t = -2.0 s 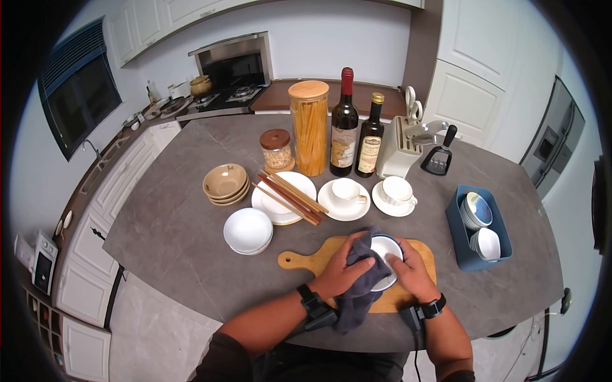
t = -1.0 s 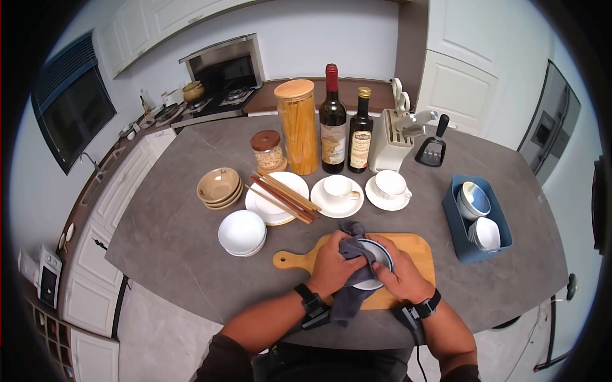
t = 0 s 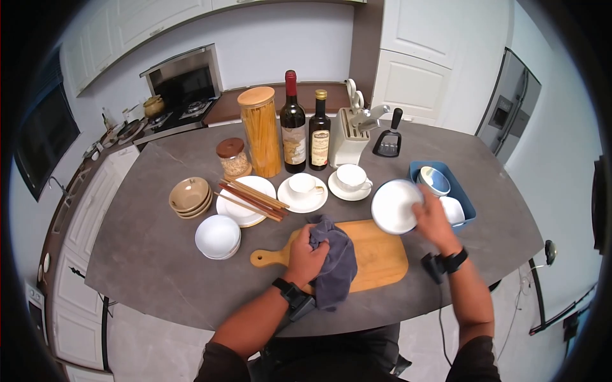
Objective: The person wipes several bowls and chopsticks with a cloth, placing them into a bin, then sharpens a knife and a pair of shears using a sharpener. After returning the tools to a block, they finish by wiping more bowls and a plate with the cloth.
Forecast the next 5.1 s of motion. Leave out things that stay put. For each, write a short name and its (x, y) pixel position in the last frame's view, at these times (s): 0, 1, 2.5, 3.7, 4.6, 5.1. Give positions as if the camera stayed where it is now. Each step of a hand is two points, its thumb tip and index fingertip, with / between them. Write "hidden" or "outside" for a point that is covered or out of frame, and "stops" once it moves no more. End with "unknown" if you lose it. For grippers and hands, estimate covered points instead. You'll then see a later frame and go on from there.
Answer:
dark grey-purple cloth: (334, 260) (334, 260) (331, 260) (330, 286) (326, 262) (325, 249)
white bowl with blue rim: (398, 206) (438, 179) stops
pale blue-grey bowl: (218, 236) (218, 236) (218, 236) (219, 235) (271, 188) (351, 236)
left hand: (326, 240)/(321, 229) (330, 242)/(324, 230) (330, 241)/(324, 228) (329, 245)/(323, 229) (321, 236)/(315, 224) (310, 231)/(319, 224)
right hand: (417, 205)/(413, 191) (449, 180)/(447, 180) (447, 172)/(454, 169) (228, 227)/(233, 216) (286, 179)/(284, 170) (368, 223)/(364, 218)

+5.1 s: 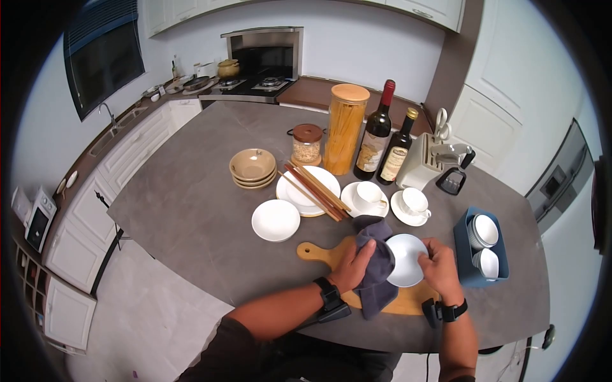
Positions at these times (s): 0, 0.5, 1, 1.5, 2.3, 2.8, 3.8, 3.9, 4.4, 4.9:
dark grey-purple cloth: (377, 264) (388, 268) (380, 265) (385, 266) stops
left hand: (370, 242)/(378, 239) (382, 261)/(397, 246) (372, 259)/(382, 238) (376, 260)/(387, 237) (384, 268)/(393, 243) (382, 264)/(388, 245) (381, 261)/(387, 244) (385, 264)/(392, 248) (386, 259)/(390, 246) (385, 258)/(389, 246)
right hand: (423, 253)/(420, 246) (411, 266)/(407, 254) (406, 274)/(404, 253) (410, 272)/(410, 250) (410, 269)/(409, 252) (405, 270)/(407, 251) stops

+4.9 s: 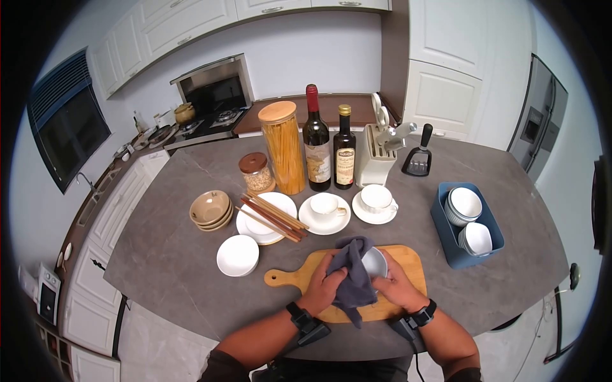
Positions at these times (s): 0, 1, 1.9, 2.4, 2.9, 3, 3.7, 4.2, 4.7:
pale blue-grey bowl: (369, 267) (373, 268) (377, 267) (378, 266) (388, 251) (406, 238) (467, 193) (466, 198) (465, 199)
left hand: (345, 270)/(348, 256) (351, 273)/(352, 257) (353, 268)/(352, 258) (353, 268)/(351, 262) (355, 270)/(351, 264) (359, 270)/(356, 263) (358, 270)/(353, 267) (357, 271)/(348, 269) (355, 270)/(350, 263)
right hand: (369, 278)/(365, 255) (368, 275)/(365, 253) (383, 265)/(376, 250) (386, 263)/(379, 249) (406, 248)/(403, 232) (425, 236)/(425, 222) (481, 198)/(479, 193) (483, 198)/(484, 196) (289, 245)/(298, 237)

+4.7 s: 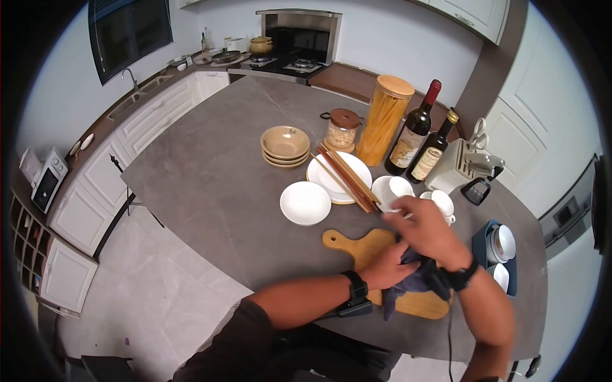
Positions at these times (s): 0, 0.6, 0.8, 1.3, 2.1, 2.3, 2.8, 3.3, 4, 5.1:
dark grey-purple cloth: (411, 277) (418, 243) (402, 285) (416, 255) (409, 247) (411, 251) stops
white bowl with patterned outside: (305, 203) (304, 211) (353, 210) (443, 271) (423, 272) (421, 279) stops
left hand: (420, 262)/(416, 253) (405, 272)/(409, 258) (414, 260)/(415, 248) (416, 254)/(424, 260) (408, 263)/(420, 249) stops
right hand: (389, 216)/(395, 212) (323, 210)/(325, 214) (373, 212)/(368, 205) (457, 273)/(456, 264) (434, 275)/(436, 256) (434, 280)/(431, 261) (431, 280)/(433, 260) stops

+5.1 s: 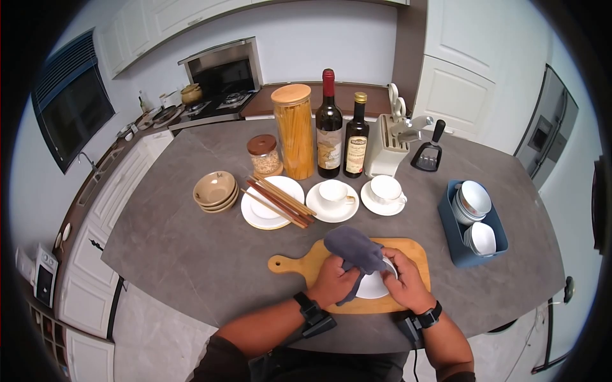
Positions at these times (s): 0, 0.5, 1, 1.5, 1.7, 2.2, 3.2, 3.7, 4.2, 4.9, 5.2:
dark grey-purple cloth: (355, 254) (353, 253) (353, 255) (357, 258) (361, 264) (361, 272) stops
white bowl with patterned outside: (374, 276) (373, 273) (372, 272) (390, 255) (394, 254) (392, 258) (389, 260) (387, 261) (385, 261) (435, 218) (480, 180)
left hand: (360, 266)/(365, 257) (363, 264)/(366, 254) (361, 263)/(365, 256) (368, 265)/(368, 250) (375, 277)/(371, 250) (373, 303)/(378, 257) (371, 292)/(377, 266) (366, 280)/(367, 262) (369, 270)/(372, 250) (371, 276)/(374, 266) (370, 275)/(372, 267)
right hand: (381, 275)/(379, 253) (384, 275)/(383, 248) (385, 276)/(380, 250) (402, 262)/(403, 239) (399, 256)/(400, 241) (388, 257)/(384, 252) (382, 261)/(378, 259) (380, 263)/(376, 258) (388, 267)/(387, 249) (445, 221)/(448, 208) (491, 179)/(493, 182)

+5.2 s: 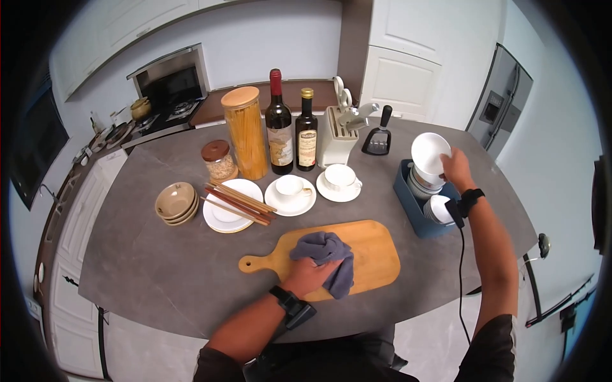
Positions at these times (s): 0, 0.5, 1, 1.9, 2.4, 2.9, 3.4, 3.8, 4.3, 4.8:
white bowl with patterned outside: (431, 156) (429, 172) stops
right hand: (442, 154)/(445, 156) (445, 174)/(446, 181) (441, 177)/(445, 184) (443, 166)/(452, 176) (373, 217)/(382, 218) (356, 242)/(359, 244) (364, 240)/(362, 243) (366, 240)/(363, 239) (353, 235)/(351, 234) (348, 234)/(345, 234)

